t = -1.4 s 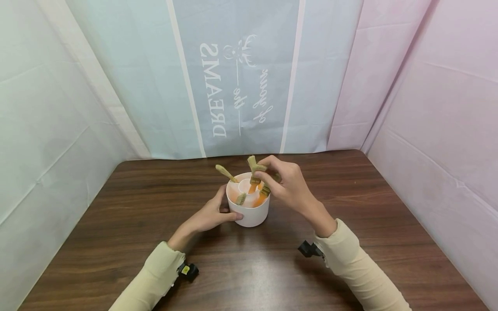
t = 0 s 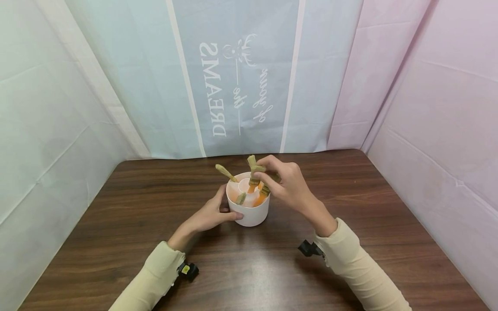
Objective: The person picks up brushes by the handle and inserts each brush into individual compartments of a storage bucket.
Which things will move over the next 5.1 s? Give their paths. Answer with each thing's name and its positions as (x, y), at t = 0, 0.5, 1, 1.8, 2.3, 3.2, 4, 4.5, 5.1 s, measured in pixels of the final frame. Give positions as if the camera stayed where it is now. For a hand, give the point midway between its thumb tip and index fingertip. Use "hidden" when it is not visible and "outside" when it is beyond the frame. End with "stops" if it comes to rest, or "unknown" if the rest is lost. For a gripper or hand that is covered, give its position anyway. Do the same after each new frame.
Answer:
right hand: (258, 173) (259, 173) (260, 174) (258, 176) (258, 176) (258, 176) (256, 179) (255, 182) (255, 183)

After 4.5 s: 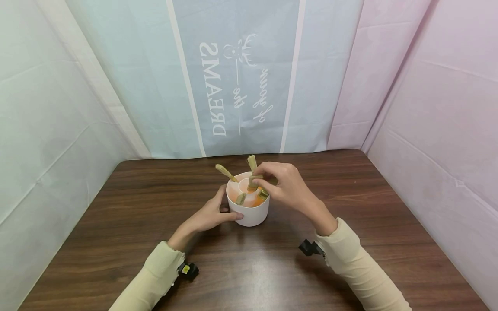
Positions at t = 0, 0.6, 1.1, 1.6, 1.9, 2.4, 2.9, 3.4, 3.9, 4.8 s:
right hand: (255, 182) (255, 183) (256, 185) (257, 185) (257, 186) (257, 186) (255, 185) (262, 176) (281, 161) (289, 157)

